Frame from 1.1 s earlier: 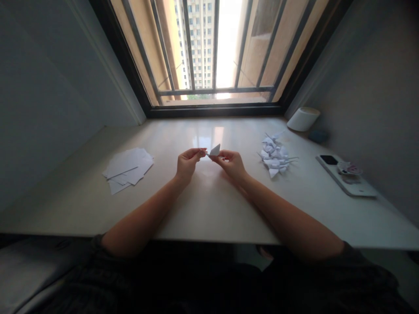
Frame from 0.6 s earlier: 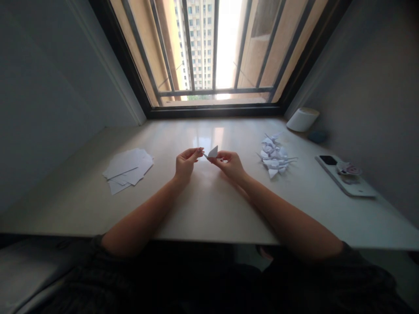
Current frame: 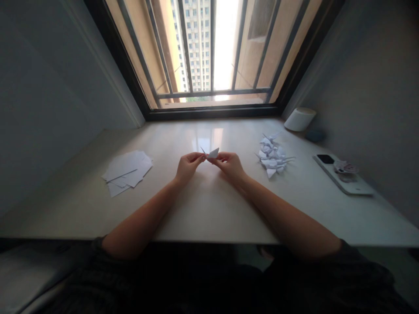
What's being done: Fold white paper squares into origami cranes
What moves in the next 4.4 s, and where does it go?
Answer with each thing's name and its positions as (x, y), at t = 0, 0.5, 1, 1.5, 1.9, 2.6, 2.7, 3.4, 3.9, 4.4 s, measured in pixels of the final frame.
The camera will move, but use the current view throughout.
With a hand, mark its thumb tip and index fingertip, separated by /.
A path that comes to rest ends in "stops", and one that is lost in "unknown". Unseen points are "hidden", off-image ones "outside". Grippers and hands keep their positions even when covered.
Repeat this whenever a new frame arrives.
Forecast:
right hand: (208, 159)/(210, 162) (214, 151)/(212, 154) (213, 158)/(213, 160) (211, 158)/(211, 161) (214, 156)/(214, 158) (212, 154)/(210, 157) (212, 155)/(210, 157) (211, 155)/(212, 161) (212, 153)/(214, 161) (216, 150)/(215, 159)

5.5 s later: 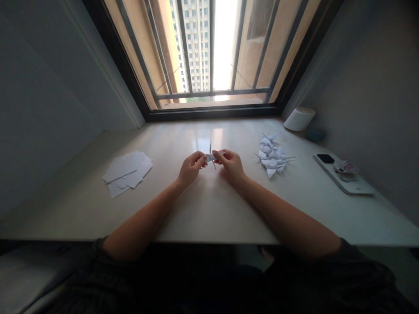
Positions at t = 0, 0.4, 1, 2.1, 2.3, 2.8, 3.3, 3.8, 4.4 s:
left hand: (207, 156)/(207, 162) (207, 155)/(206, 162) (207, 155)/(206, 163) (206, 152)/(208, 159) (207, 153)/(210, 160) (210, 160)/(206, 154) (214, 163)/(210, 159) (214, 163)/(210, 159) (208, 157)/(206, 151)
right hand: (214, 152)/(215, 157) (211, 154)/(212, 161) (214, 152)/(212, 162) (217, 155)/(212, 143) (218, 153)/(212, 147) (216, 155)/(210, 151) (216, 156)/(211, 152) (219, 158)/(215, 159) (215, 154)/(213, 164)

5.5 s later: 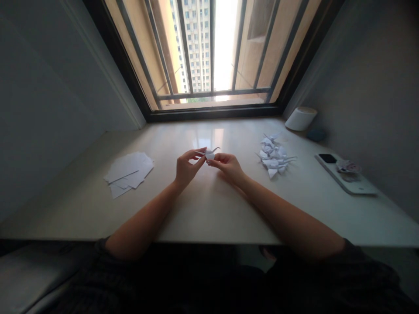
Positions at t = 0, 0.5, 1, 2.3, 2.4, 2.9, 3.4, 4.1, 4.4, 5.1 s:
white origami crane: (209, 155) (209, 156) (206, 152) (206, 157) (206, 157) (257, 134) (257, 146) (262, 141) (258, 145) (259, 145)
left hand: (206, 157)/(207, 151) (206, 157)/(207, 153) (203, 154)/(202, 147) (202, 151)/(205, 149) (202, 151)/(204, 149) (207, 154)/(211, 151) (208, 157)/(213, 157) stops
right hand: (208, 162)/(212, 165) (206, 165)/(209, 163) (214, 153)/(211, 150) (216, 153)/(216, 153) (215, 154)/(216, 154) (268, 132)/(268, 133) (265, 143)/(266, 142) (270, 138)/(271, 138) (267, 141)/(267, 140) (238, 138)/(235, 136)

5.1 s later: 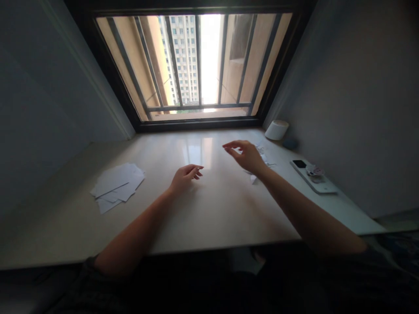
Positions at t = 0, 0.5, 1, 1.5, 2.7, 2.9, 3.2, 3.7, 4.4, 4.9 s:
white paper square: (111, 181) (111, 181) (111, 181) (116, 184) (191, 158) (195, 154) (195, 160) (195, 164) stops
left hand: (200, 168)/(203, 169) (195, 168)/(193, 172) (129, 191)/(116, 181) (125, 188)/(121, 192) (181, 160)/(179, 161) (181, 159)/(179, 158) (188, 160)/(183, 152) (194, 163)/(191, 160) (194, 164)/(191, 156) (194, 165)/(191, 157)
right hand: (226, 149)/(223, 148) (205, 171)/(203, 172) (204, 174)/(202, 173) (203, 174)/(200, 174) (200, 170)/(200, 163) (205, 163)/(204, 165) (206, 163)/(205, 165) (205, 164)/(203, 159) (201, 168)/(201, 161) (201, 169)/(200, 161)

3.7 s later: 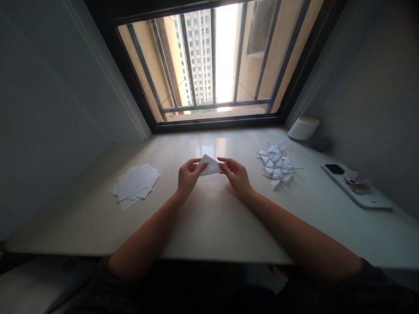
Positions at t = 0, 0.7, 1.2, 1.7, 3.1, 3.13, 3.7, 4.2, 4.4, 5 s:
white paper square: (209, 166) (208, 168) (209, 168) (208, 170) (210, 165) (210, 165) (212, 165) (214, 168) stops
left hand: (208, 165)/(205, 161) (208, 165)/(204, 157) (208, 166)/(205, 157) (208, 166)/(206, 160) (204, 162)/(200, 166) (204, 162)/(200, 166) (205, 163)/(202, 167) (207, 164)/(205, 167) (209, 164)/(209, 164) (216, 169)/(214, 171)
right hand: (219, 166)/(217, 160) (215, 170)/(215, 162) (215, 171)/(214, 162) (216, 171)/(213, 162) (213, 169)/(214, 172) (213, 169)/(215, 173) (216, 167)/(219, 174) (215, 168)/(217, 175) (216, 168)/(218, 174) (223, 161)/(221, 168)

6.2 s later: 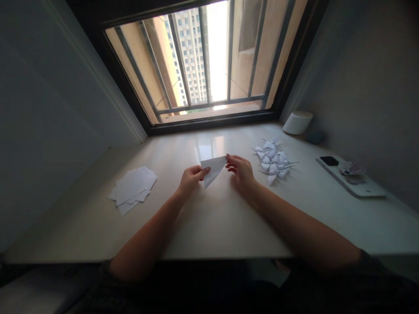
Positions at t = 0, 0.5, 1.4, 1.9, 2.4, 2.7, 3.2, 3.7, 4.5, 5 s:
white paper square: (211, 169) (210, 167) (209, 173) (200, 169) (177, 159) (197, 164) (203, 170) (200, 173) (205, 164) (203, 164)
left hand: (210, 168)/(207, 175) (209, 166)/(208, 170) (209, 166)/(210, 171) (197, 159)/(198, 162) (172, 150)/(174, 154) (193, 157)/(195, 162) (203, 162)/(204, 160) (192, 156)/(193, 157) (200, 159)/(206, 156) (203, 162)/(205, 158)
right hand: (227, 154)/(227, 160) (213, 166)/(214, 173) (211, 169)/(212, 176) (206, 174)/(210, 181) (209, 175)/(210, 182) (212, 167)/(210, 168) (210, 172)/(210, 178) (207, 174)/(211, 182) (213, 168)/(211, 162) (208, 175)/(208, 164)

